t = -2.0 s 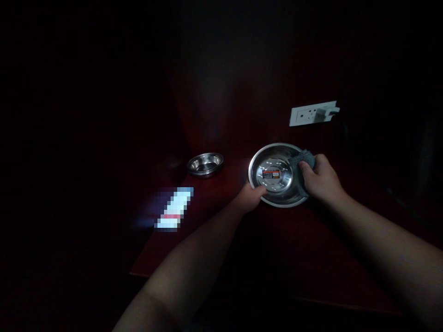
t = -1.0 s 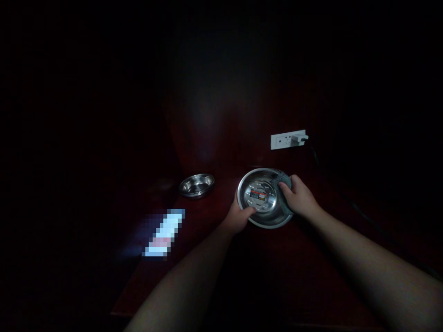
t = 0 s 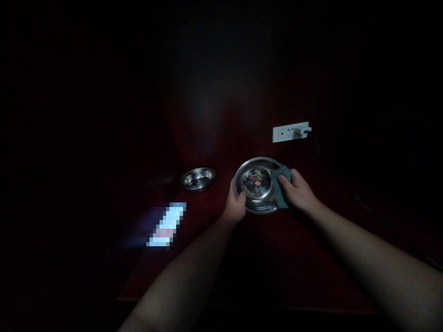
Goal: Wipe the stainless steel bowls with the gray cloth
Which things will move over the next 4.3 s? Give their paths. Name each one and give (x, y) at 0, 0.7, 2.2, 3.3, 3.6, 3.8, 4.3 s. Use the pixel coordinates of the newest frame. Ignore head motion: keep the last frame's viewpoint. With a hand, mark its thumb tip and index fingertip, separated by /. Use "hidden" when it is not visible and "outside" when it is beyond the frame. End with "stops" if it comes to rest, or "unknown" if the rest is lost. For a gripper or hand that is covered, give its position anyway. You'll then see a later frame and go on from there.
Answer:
stainless steel bowl with label: (260, 186) (265, 191) (267, 203) (267, 190) (268, 191) (266, 192) (270, 197)
gray cloth: (281, 184) (283, 185) (283, 194) (286, 186) stops
left hand: (246, 192)/(239, 176) (251, 200)/(247, 180) (246, 203)/(256, 199) (256, 197)/(255, 189) (253, 203)/(257, 198) (252, 202)/(256, 199) (250, 195)/(257, 194)
right hand: (280, 176)/(282, 179) (281, 178)/(285, 181) (276, 182)/(274, 184) (282, 176)/(283, 181) stops

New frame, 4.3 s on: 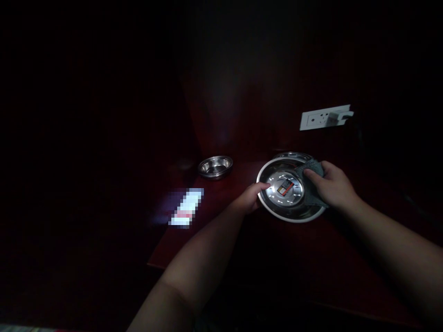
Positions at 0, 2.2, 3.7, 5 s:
stainless steel bowl with label: (292, 189) (282, 181) (284, 179) (280, 176)
gray cloth: (314, 180) hidden (310, 179) (303, 175)
left hand: (270, 186)/(278, 185) (269, 186)/(272, 183) (276, 188)/(276, 185) (283, 193)/(280, 181)

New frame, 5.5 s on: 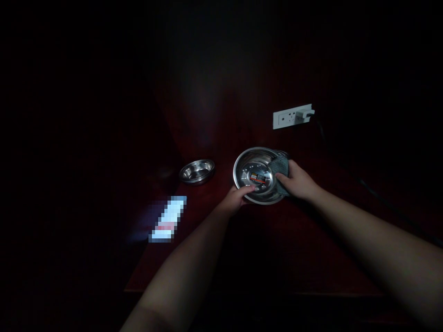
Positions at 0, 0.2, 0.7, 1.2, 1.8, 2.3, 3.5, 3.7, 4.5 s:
left hand: (256, 188)/(256, 180) (253, 186)/(256, 183) (253, 186)/(255, 179) (253, 182)/(249, 173) (252, 191)/(253, 190) (253, 194)/(255, 194) (248, 184)/(250, 178) (246, 184)/(251, 180) (255, 186)/(248, 169)

